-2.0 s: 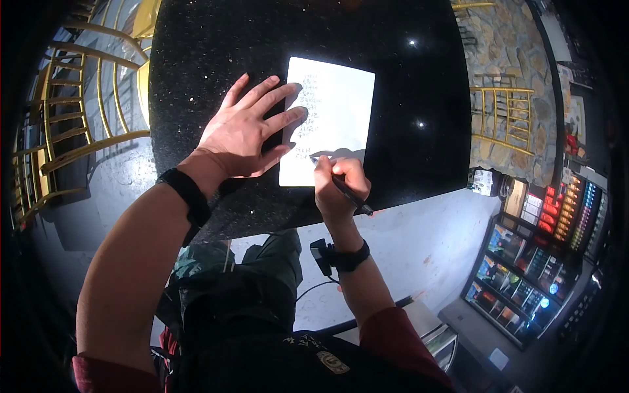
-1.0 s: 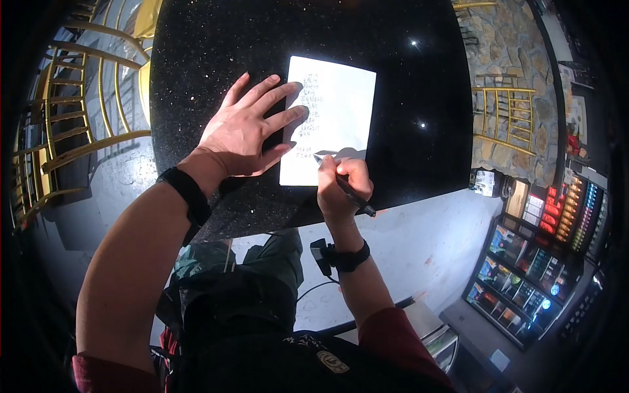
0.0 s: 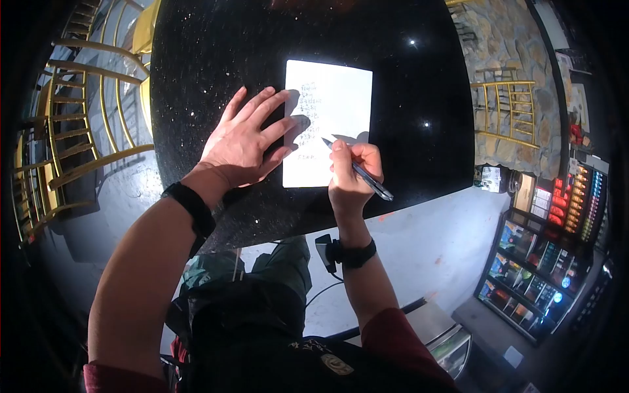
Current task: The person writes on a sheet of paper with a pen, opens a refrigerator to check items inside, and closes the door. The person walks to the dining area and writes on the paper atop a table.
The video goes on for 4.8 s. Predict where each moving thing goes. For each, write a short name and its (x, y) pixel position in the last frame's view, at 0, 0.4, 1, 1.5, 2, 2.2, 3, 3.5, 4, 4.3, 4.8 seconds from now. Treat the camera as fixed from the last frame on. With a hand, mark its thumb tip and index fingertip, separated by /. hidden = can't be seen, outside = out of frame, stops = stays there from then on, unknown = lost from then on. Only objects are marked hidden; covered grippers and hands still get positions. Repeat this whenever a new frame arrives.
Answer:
black pen: (358, 169) (346, 183) (341, 184) (338, 186) (337, 187) (338, 191) (338, 187) stops
left hand: (282, 150)/(293, 116) (289, 158)/(294, 114) (283, 153)/(287, 112) (280, 153)/(287, 113) (279, 154)/(287, 114) (282, 152)/(289, 112) (283, 146)/(271, 91) (284, 146)/(271, 92) (282, 148)/(288, 102) unknown
right hand: (340, 144)/(346, 155) (321, 156)/(332, 162) (316, 159)/(328, 166) (314, 161)/(329, 168) (308, 162)/(325, 170) (312, 161)/(329, 169) (314, 158)/(329, 170) (317, 158)/(329, 170) (311, 156)/(324, 170) stops

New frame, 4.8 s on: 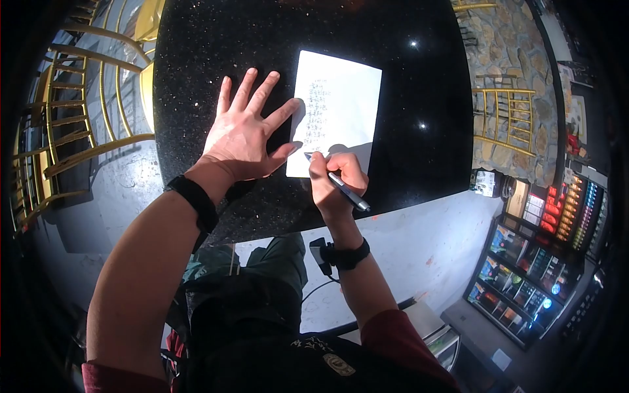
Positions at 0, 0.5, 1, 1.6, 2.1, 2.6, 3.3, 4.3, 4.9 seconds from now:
right hand: (314, 155)/(328, 168) (317, 154)/(329, 169) (317, 155)/(330, 171) (320, 155)/(333, 167) (319, 153)/(330, 167) (320, 153)/(331, 168) (325, 152)/(334, 167) stops

